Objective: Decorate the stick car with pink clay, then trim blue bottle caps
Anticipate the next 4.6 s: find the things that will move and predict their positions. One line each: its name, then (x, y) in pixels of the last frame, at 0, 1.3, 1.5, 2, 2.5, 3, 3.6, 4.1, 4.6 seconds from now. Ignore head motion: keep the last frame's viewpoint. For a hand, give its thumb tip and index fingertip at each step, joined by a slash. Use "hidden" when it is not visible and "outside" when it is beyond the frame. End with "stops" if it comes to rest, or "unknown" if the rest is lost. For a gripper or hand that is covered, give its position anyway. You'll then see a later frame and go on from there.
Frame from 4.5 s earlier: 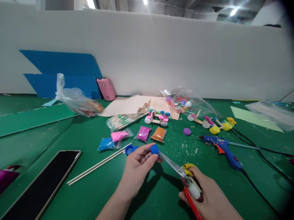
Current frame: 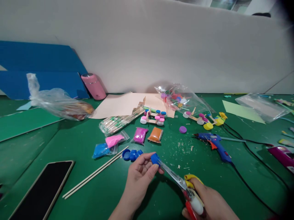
blue bottle cap: (155, 159) (150, 152) (145, 151) (144, 153) (144, 153) (147, 155) (149, 157) (151, 158) (152, 159)
red and yellow handled scissors: (186, 188) (179, 177) (175, 175) (173, 175) (175, 178) (178, 179) (179, 183) (181, 185) (181, 187)
left hand: (157, 165)/(157, 156) (152, 159)/(150, 148) (147, 158)/(145, 148) (147, 159)/(144, 148) (147, 159)/(147, 149) (150, 161)/(148, 150) (151, 162)/(151, 150) (152, 165)/(151, 151) (154, 167)/(153, 152)
right hand: (184, 210)/(184, 188) (175, 192)/(178, 181) (172, 186)/(175, 176) (171, 186)/(176, 182) (172, 195)/(176, 183) (173, 190)/(179, 186) (175, 197)/(181, 188) (175, 196)/(180, 192) (176, 199)/(182, 195)

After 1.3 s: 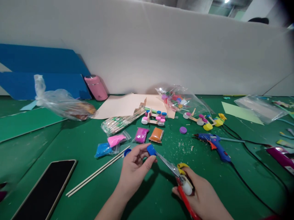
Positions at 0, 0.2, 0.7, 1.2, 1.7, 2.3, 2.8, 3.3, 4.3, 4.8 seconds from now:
blue bottle cap: (152, 150) (147, 150) (146, 151) (146, 151) (148, 153) (150, 155) (152, 157) (154, 157) stops
red and yellow handled scissors: (179, 175) (175, 173) (174, 173) (175, 176) (178, 178) (180, 181) (181, 183) (182, 185) stops
left hand: (154, 157)/(151, 146) (149, 156)/(147, 146) (149, 157)/(146, 146) (149, 157)/(148, 148) (152, 159)/(150, 149) (152, 160)/(152, 149) (154, 163)/(153, 150) stops
right hand: (176, 189)/(178, 179) (172, 183)/(176, 175) (172, 184)/(176, 180) (172, 192)/(177, 181) (173, 188)/(180, 184) (176, 195)/(181, 186) (176, 194)/(181, 190) (176, 196)/(182, 193) (179, 201)/(184, 190) (179, 195)/(182, 189)

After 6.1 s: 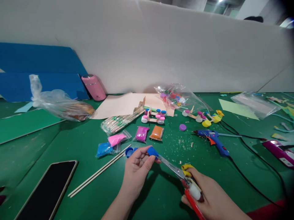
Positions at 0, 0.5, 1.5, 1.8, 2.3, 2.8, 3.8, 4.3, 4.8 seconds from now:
blue bottle cap: (153, 152) (153, 153) (155, 155) (156, 155) (156, 155) (156, 154) (155, 156) stops
left hand: (154, 156)/(153, 149) (154, 156)/(154, 149) (158, 159)/(156, 151) (158, 159)/(157, 151) (157, 157)/(156, 149) (160, 161)/(156, 149) (160, 163)/(158, 149) (159, 162)/(159, 151) (160, 164)/(160, 152)
right hand: (183, 198)/(185, 183) (182, 196)/(188, 187) (183, 184)/(190, 188) (189, 185)/(192, 188) (185, 186)/(191, 186) (182, 195)/(190, 184) (182, 192)/(189, 183) (183, 194)/(190, 184) (183, 192)/(191, 186)

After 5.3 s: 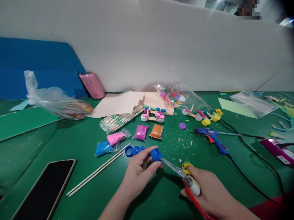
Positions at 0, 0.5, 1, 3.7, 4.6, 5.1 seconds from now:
red and yellow handled scissors: (186, 177) (186, 176) (186, 176) (181, 183) (184, 181) (185, 179)
left hand: (160, 162)/(158, 149) (159, 162)/(157, 147) (159, 158)/(157, 147) (155, 155)/(156, 150) (158, 158)/(156, 146) (159, 160)/(158, 146)
right hand: (183, 191)/(190, 185) (184, 193)/(189, 183) (183, 189)/(190, 184) (180, 184)/(181, 207) (183, 203)/(185, 188) (183, 198)/(187, 186)

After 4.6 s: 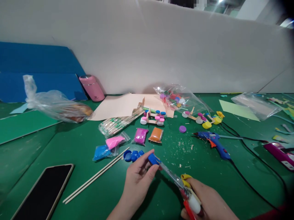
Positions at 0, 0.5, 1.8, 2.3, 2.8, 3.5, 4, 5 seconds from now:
right hand: (184, 212)/(186, 196) (183, 207)/(187, 194) (183, 195)/(189, 192) (184, 204)/(188, 192) (184, 206)/(190, 196) (184, 205)/(189, 195) (183, 204)/(189, 197) (187, 215)/(193, 212)

